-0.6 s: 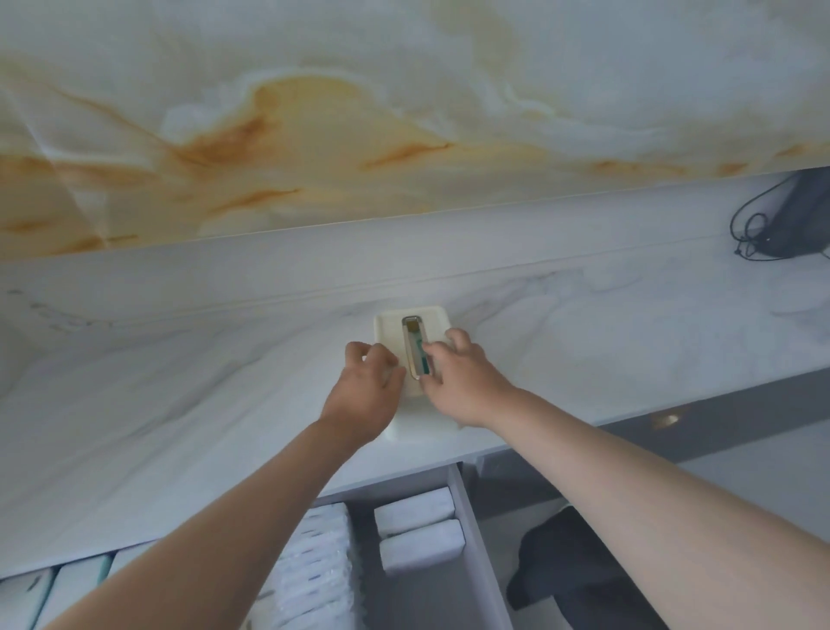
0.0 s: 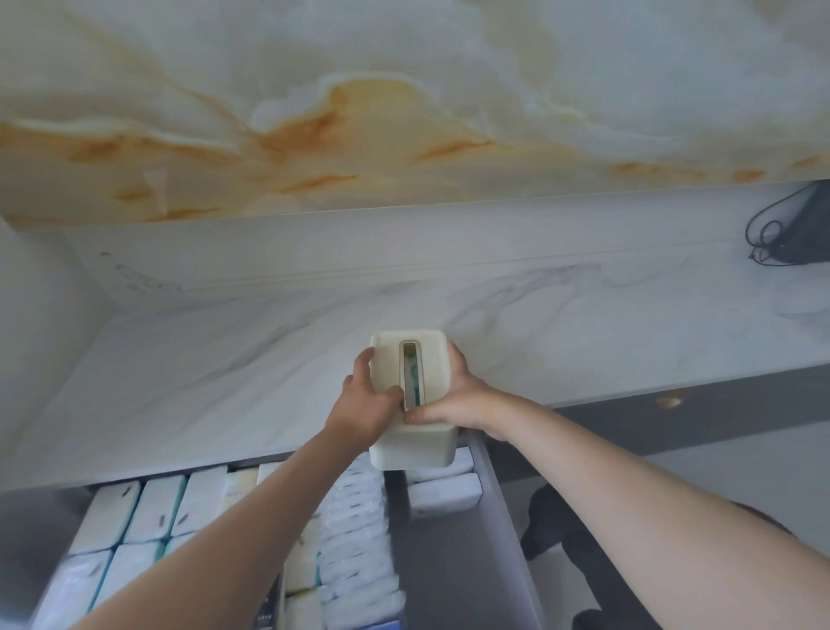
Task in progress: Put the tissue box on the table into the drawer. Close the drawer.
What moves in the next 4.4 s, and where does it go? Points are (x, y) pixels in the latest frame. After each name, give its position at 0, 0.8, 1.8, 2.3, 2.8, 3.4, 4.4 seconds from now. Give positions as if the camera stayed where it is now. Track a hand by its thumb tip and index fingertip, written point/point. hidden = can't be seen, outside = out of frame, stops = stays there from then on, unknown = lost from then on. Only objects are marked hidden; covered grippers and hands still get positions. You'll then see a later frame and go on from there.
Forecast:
cream plastic tissue box: (411, 390) (461, 553) (465, 572) (468, 579) (454, 558) (454, 558) hidden
gray drawer with copper handle: (285, 572) (285, 572) (285, 572) (285, 572) (285, 572) (269, 567) (301, 484)
left hand: (395, 393)/(374, 348) (435, 540)/(412, 486) (427, 559)/(431, 509) (425, 571)/(434, 510) outside/(389, 620) (361, 592)/(355, 556) (258, 467)/(261, 462)
right hand: (400, 422)/(436, 342) (460, 600)/(478, 475) (471, 581)/(452, 521) (474, 567)/(451, 521) outside/(391, 609) (393, 593)/(411, 524) (379, 460)/(377, 449)

